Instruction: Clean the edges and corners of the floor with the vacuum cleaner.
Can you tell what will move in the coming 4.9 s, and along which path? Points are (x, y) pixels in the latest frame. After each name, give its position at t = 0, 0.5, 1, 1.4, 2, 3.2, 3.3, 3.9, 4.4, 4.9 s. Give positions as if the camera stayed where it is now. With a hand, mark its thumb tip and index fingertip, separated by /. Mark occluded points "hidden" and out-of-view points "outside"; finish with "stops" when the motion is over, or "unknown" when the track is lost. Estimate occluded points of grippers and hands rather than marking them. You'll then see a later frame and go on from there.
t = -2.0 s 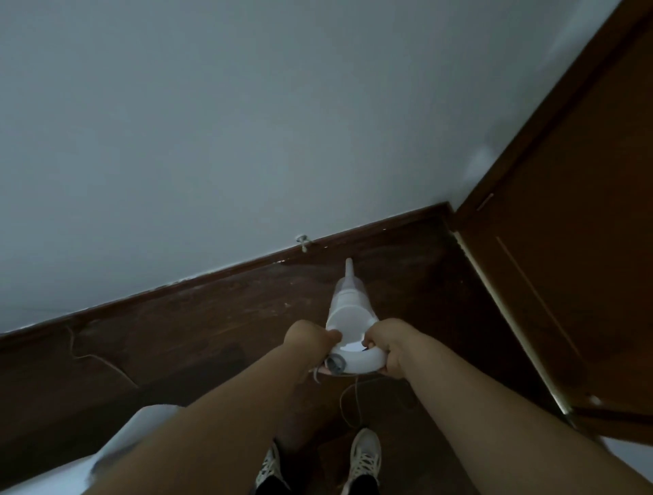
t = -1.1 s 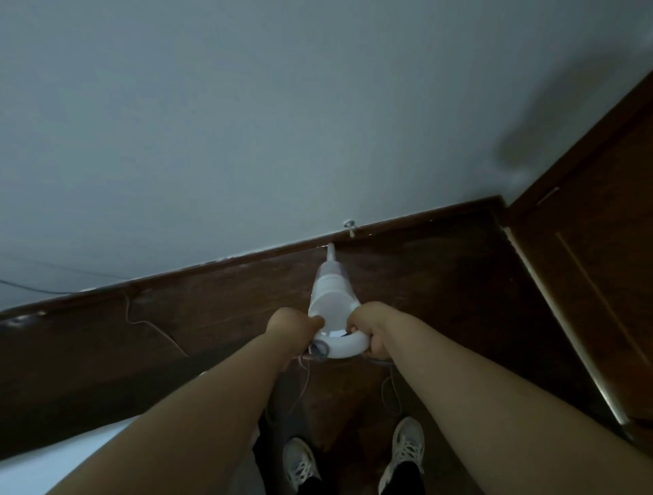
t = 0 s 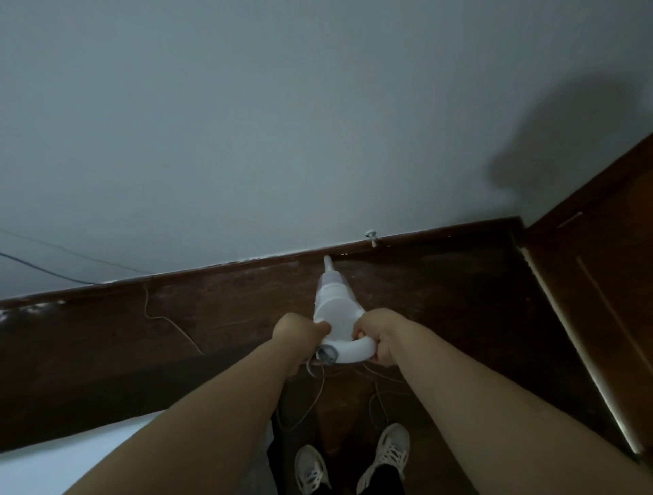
white corded handheld vacuum cleaner: (338, 309) (405, 288) (435, 281) (403, 282) (285, 287) (368, 285) (368, 286) (366, 304) (455, 305) (529, 291)
left hand: (327, 324)/(320, 334) (404, 300)/(393, 312) (431, 294)/(420, 307) (393, 294)/(383, 306) (269, 300)/(262, 311) (350, 294)/(344, 298) (348, 297)/(343, 299) (348, 325)/(344, 328) (449, 328)/(436, 336) (544, 317)/(527, 323)
right hand: (355, 341)/(353, 329) (431, 312)/(426, 305) (461, 308)/(456, 303) (420, 310)/(417, 301) (289, 308)/(300, 301) (368, 313)/(367, 308) (366, 316)/(367, 311) (367, 340)/(370, 332) (478, 334)/(468, 323) (573, 313)/(556, 305)

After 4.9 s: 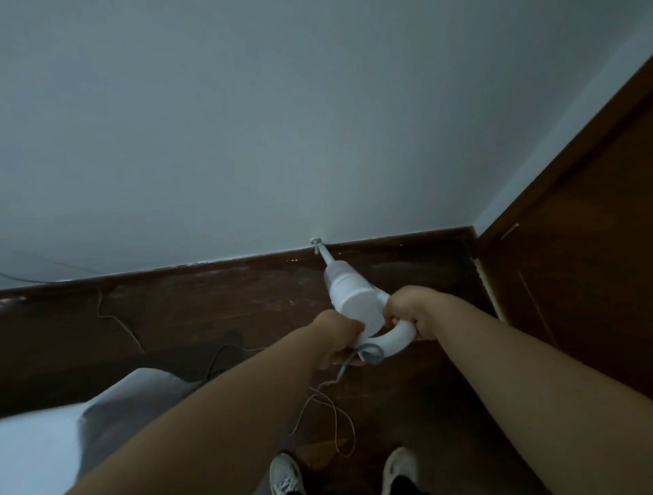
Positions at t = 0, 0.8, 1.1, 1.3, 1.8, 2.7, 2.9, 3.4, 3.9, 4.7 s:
white corded handheld vacuum cleaner: (356, 301) (460, 270) (482, 268) (497, 265) (510, 270) (241, 324) (228, 307) (189, 286) (120, 288) (38, 305)
left hand: (362, 327)/(354, 333) (473, 290)/(458, 299) (494, 288)/(480, 294) (510, 285)/(495, 292) (515, 287)/(501, 295) (227, 338)/(223, 349) (211, 319)/(206, 335) (168, 293)/(163, 311) (98, 294)/(102, 307) (21, 315)/(28, 327)
right hand: (389, 324)/(383, 316) (493, 277)/(488, 271) (514, 275)/(509, 273) (531, 274)/(527, 267) (540, 281)/(526, 275) (244, 351)/(261, 335) (230, 334)/(243, 317) (184, 313)/(209, 300) (110, 315)/(144, 303) (22, 324)/(55, 319)

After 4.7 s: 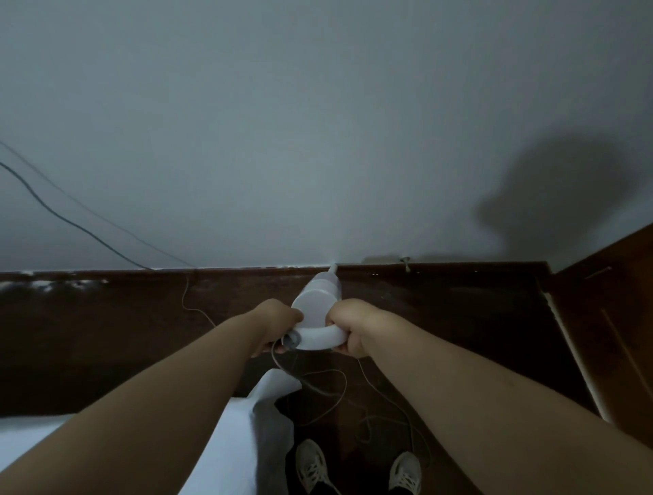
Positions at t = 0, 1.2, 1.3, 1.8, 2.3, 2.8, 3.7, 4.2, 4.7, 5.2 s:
white corded handheld vacuum cleaner: (317, 305) (352, 292) (355, 291) (311, 300) (275, 304) (279, 296) (384, 279) (414, 277) (382, 276) (315, 271)
left hand: (303, 313)/(294, 324) (343, 298)/(333, 308) (349, 298)/(338, 307) (299, 310)/(291, 319) (262, 315)/(259, 326) (267, 308)/(263, 320) (383, 291)/(369, 300) (415, 287)/(399, 297) (382, 288)/(370, 299) (315, 287)/(311, 299)
right hand: (327, 323)/(331, 320) (369, 311)/(368, 300) (373, 312)/(372, 302) (323, 315)/(326, 304) (284, 317)/(295, 304) (292, 309)/(300, 296) (408, 289)/(397, 280) (440, 284)/(426, 276) (407, 284)/(394, 273) (340, 280)/(330, 272)

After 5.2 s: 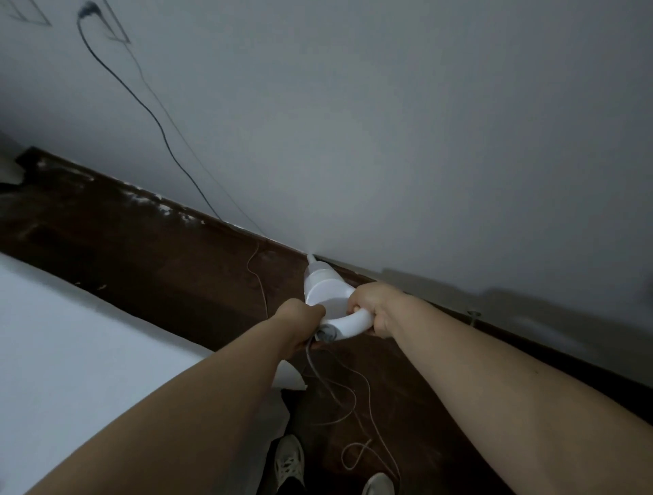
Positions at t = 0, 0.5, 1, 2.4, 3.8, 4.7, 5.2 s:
white corded handheld vacuum cleaner: (331, 295) (288, 268) (314, 285) (439, 388) (341, 325) (238, 292) (274, 290)
left hand: (321, 311)/(316, 321) (278, 280)/(277, 288) (308, 296)/(303, 303) (431, 404)/(415, 400) (325, 326)/(313, 338) (225, 301)/(222, 309) (260, 296)/(258, 305)
right hand: (350, 315)/(348, 301) (305, 279)/(306, 268) (333, 299)/(336, 289) (465, 424)/(468, 399) (336, 346)/(351, 341) (235, 310)/(250, 305) (277, 307)/(292, 303)

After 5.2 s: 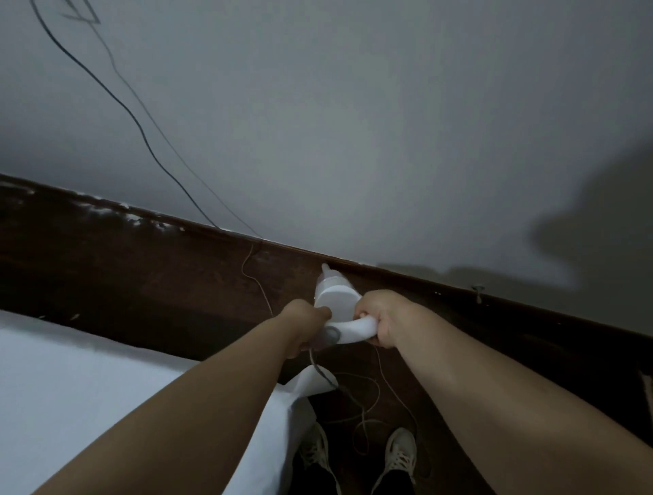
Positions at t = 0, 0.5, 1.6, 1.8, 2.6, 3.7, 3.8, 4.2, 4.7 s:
white corded handheld vacuum cleaner: (339, 301) (353, 288) (264, 254) (291, 253) (447, 291) (313, 274) (302, 268) (279, 249) (314, 246)
left hand: (328, 311)/(321, 319) (348, 302)/(339, 311) (260, 267)/(257, 278) (287, 265)/(284, 275) (451, 303)/(431, 305) (314, 290)/(310, 296) (303, 283)/(299, 291) (280, 262)/(277, 272) (320, 260)/(314, 271)
right hand: (352, 320)/(357, 312) (374, 306)/(373, 296) (284, 262)/(285, 257) (312, 265)/(312, 260) (473, 303)/(474, 299) (341, 290)/(338, 277) (329, 282)/(326, 271) (304, 261)/(301, 253) (339, 256)/(337, 251)

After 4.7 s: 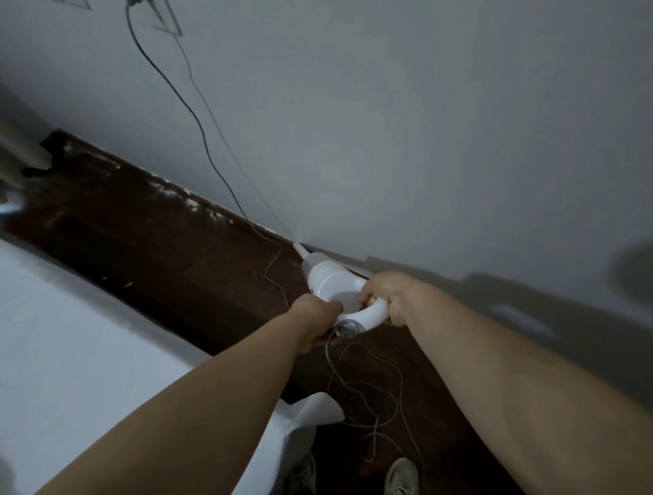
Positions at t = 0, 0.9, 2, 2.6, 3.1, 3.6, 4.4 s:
white corded handheld vacuum cleaner: (337, 288) (462, 423) (457, 419) (323, 300) (300, 259) (329, 223) (255, 190)
left hand: (339, 306)/(331, 313) (468, 454)/(449, 443) (460, 444)/(445, 444) (326, 319)/(323, 328) (301, 274)/(300, 284) (334, 238)/(328, 251) (258, 203)/(257, 215)
right hand: (361, 304)/(360, 297) (500, 457)/(501, 434) (497, 452)/(491, 425) (350, 318)/(348, 313) (323, 272)/(317, 265) (359, 230)/(352, 227) (280, 194)/(277, 192)

